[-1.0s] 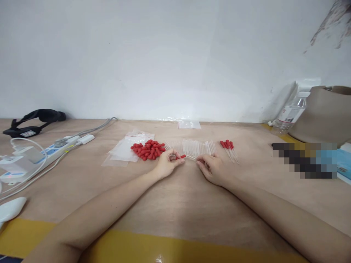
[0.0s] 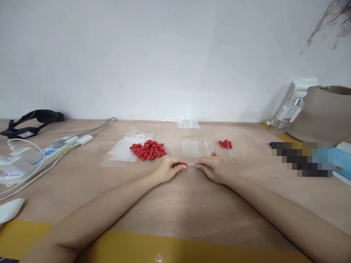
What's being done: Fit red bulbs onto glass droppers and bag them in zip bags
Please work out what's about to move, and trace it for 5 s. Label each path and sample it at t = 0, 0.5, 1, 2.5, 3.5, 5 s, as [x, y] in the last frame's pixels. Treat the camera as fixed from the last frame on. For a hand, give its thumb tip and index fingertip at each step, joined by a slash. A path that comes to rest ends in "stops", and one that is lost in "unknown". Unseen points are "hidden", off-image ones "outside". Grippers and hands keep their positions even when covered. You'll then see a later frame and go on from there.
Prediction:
right hand: [198, 165]/[197, 167] [195, 168]/[195, 173] [193, 167]/[195, 172] [197, 165]/[196, 168] [196, 169]/[195, 172] [217, 149]/[223, 155]

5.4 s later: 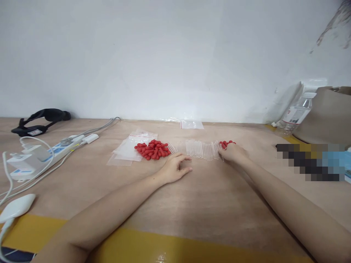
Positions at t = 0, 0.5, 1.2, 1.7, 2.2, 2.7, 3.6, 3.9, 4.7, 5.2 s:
red rubber bulb: hidden hidden [187, 166] [184, 163] [187, 166] [187, 168] [186, 170] [190, 167] [227, 137] [228, 141]
glass dropper tube: hidden [212, 150] [201, 158] [198, 164] [198, 168] [198, 168] [196, 170] [199, 167] [233, 145] hidden
left hand: [191, 167]/[191, 161] [165, 149]/[157, 149] [191, 170]/[188, 165] [191, 167]/[187, 165] [191, 169]/[191, 168] [192, 170]/[192, 166] [193, 172]/[196, 161] [193, 171]/[193, 166] [190, 170]/[190, 163] [190, 170]/[190, 165]
right hand: [220, 148]/[224, 153] [211, 148]/[213, 150] [206, 162]/[202, 159] [203, 167]/[198, 165] [202, 168]/[197, 169] [201, 168]/[202, 172] [197, 169]/[197, 176] [200, 167]/[202, 174] [227, 144]/[233, 151] [225, 147]/[230, 153]

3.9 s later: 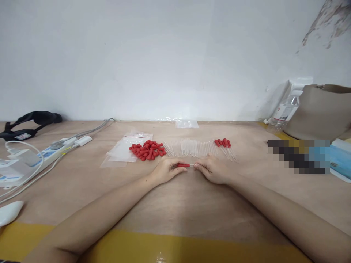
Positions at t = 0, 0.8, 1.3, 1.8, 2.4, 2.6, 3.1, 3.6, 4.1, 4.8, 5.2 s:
red rubber bulb: [184, 166] [220, 135] [221, 139] stops
glass dropper tube: [194, 166] [227, 143] hidden hidden hidden hidden hidden hidden hidden hidden hidden
red rubber bulb: hidden hidden hidden hidden hidden hidden [176, 155] [177, 158] [178, 159] [179, 166] [182, 163]
glass dropper tube: hidden hidden hidden hidden [192, 156] [192, 156] [192, 157] [191, 158] [189, 161] [190, 167] [192, 163]
left hand: [187, 170]/[188, 165] [185, 169]/[185, 163] [185, 169]/[185, 164] [185, 168]/[185, 164] [163, 142]/[163, 144] [163, 143]/[162, 145] [177, 155]/[179, 152] [181, 159]/[176, 157] [182, 162]/[182, 162] [185, 168]/[185, 168] [184, 168]/[184, 158]
right hand: [195, 166]/[197, 172] [221, 143]/[227, 149] [219, 146]/[224, 150] [215, 149]/[217, 149] [200, 159]/[201, 161] [199, 161]/[198, 159] [200, 160]/[196, 160] [196, 162]/[192, 161] [194, 163]/[189, 164] [193, 167]/[194, 172] [195, 162]/[194, 167]

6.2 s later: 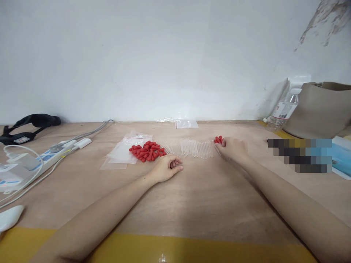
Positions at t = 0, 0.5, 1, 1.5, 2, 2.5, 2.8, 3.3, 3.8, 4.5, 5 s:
red rubber bulb: hidden hidden hidden [168, 146] [173, 150] [179, 154] [182, 158] [183, 164] [183, 169] stops
glass dropper tube: hidden hidden [204, 148] [199, 151] [199, 153] [197, 154] [195, 158] [195, 164] [194, 168] stops
left hand: [183, 167]/[182, 164] [180, 161]/[179, 161] [164, 148]/[164, 151] [165, 144]/[169, 144] [161, 150]/[162, 150] [179, 156]/[181, 153] [185, 161]/[187, 158] [186, 165]/[188, 165] [188, 170]/[189, 169] stops
right hand: [217, 144]/[223, 150] [216, 146]/[218, 147] [206, 151]/[203, 149] [207, 154]/[202, 155] [206, 155]/[202, 157] [204, 156]/[200, 155] [201, 160]/[198, 161] [200, 165]/[198, 168] [198, 167]/[198, 171] stops

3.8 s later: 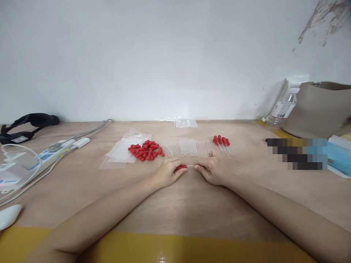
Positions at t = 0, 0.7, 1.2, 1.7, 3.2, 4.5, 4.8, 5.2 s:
red rubber bulb: [182, 167] [182, 166] [181, 166] [228, 135] [226, 139] stops
glass dropper tube: [193, 167] [193, 166] [192, 167] [235, 141] hidden [231, 150] stops
red rubber bulb: hidden hidden hidden hidden hidden [182, 161] [184, 168] [184, 170]
glass dropper tube: hidden hidden hidden hidden [208, 140] [193, 164] [195, 168] [194, 171]
left hand: [187, 169]/[187, 168] [186, 167]/[188, 167] [187, 169]/[187, 167] [185, 169]/[184, 162] [161, 147]/[157, 149] [186, 164]/[187, 164] [188, 170]/[189, 170] [189, 173]/[189, 171]
right hand: [197, 166]/[197, 170] [196, 165]/[197, 168] [196, 166]/[198, 169] [231, 140]/[232, 142] [210, 143]/[212, 147] [198, 168]/[194, 167] [199, 169]/[195, 170] [196, 170]/[197, 176]

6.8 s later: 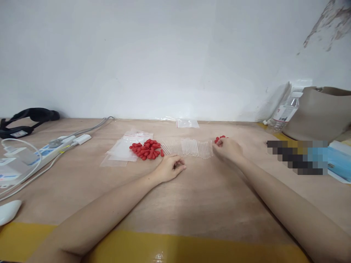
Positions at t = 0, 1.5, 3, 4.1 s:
red rubber bulb: [162, 153] [184, 167] [183, 168] [223, 137]
glass dropper tube: hidden [201, 156] [194, 169] hidden
left hand: [185, 167]/[185, 166] [184, 169]/[189, 168] [188, 170]/[188, 170] [186, 164]/[175, 168]
right hand: [215, 144]/[218, 148] [207, 159]/[204, 161] [197, 169]/[199, 173] [216, 144]/[218, 149]

